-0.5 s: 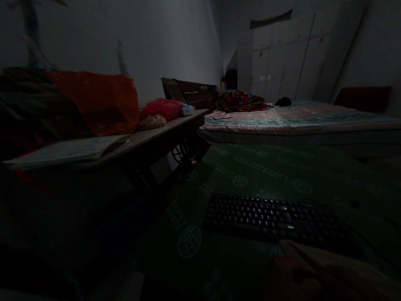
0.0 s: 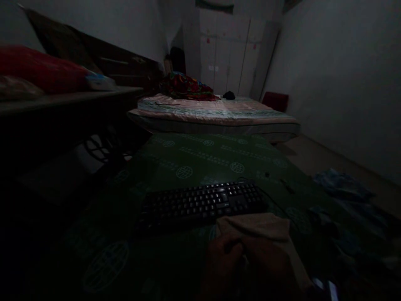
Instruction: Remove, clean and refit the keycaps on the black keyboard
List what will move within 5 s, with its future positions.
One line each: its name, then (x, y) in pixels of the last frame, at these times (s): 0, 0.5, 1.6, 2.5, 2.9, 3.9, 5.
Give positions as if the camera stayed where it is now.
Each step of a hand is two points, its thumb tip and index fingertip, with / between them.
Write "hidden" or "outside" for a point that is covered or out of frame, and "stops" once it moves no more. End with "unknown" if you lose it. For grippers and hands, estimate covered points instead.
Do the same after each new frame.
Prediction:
left hand: (241, 247)/(247, 245) (244, 244)/(249, 242) (246, 262)/(251, 245) (259, 243)/(265, 233) (256, 248)/(265, 240) stops
right hand: (247, 252)/(242, 248) (241, 244)/(244, 247) (258, 223)/(252, 217) (260, 206)/(258, 203) (258, 205)/(254, 202) (256, 205)/(253, 204) (260, 213)/(253, 203)

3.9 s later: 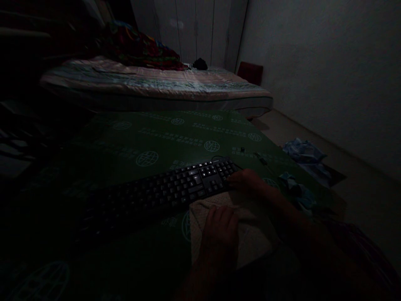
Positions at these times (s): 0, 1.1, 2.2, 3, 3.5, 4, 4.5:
beige cloth: (238, 228) (238, 228) (238, 228) (230, 220) (230, 228) (227, 222) (229, 219)
left hand: (231, 228)/(240, 217) (232, 227)/(239, 217) (231, 227)/(239, 217) (232, 243)/(238, 229) (227, 260)/(231, 242) (221, 255)/(228, 240) (220, 253)/(228, 239)
right hand: (230, 184)/(228, 184) (234, 192)/(227, 183) (234, 190)/(229, 184) (237, 216)/(230, 209) (234, 223)/(228, 218) (232, 217)/(227, 218) (232, 216)/(226, 217)

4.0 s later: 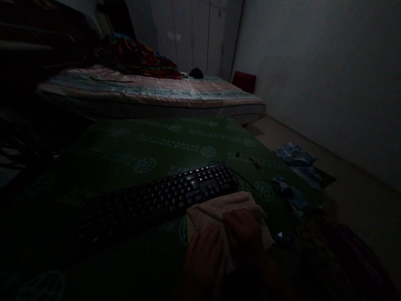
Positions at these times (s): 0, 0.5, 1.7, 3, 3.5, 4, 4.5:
beige cloth: (222, 224) (224, 222) (225, 225) (225, 228) (224, 229) (224, 231) (223, 233)

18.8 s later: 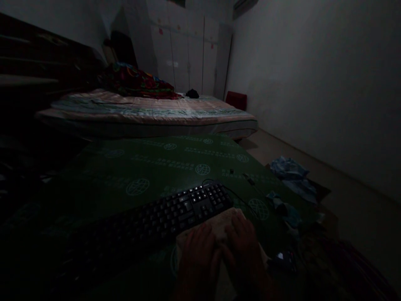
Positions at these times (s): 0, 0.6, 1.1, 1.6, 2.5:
beige cloth: (219, 244) (223, 254) (223, 254) (223, 250) (216, 257)
left hand: (214, 249)/(216, 234) (206, 252)/(212, 240) (222, 266)/(225, 253) (215, 266)/(221, 261) (207, 288)/(207, 258)
right hand: (223, 240)/(225, 226) (247, 235)/(241, 233) (248, 228)/(242, 232) (248, 232)/(244, 234) (220, 251)/(222, 225)

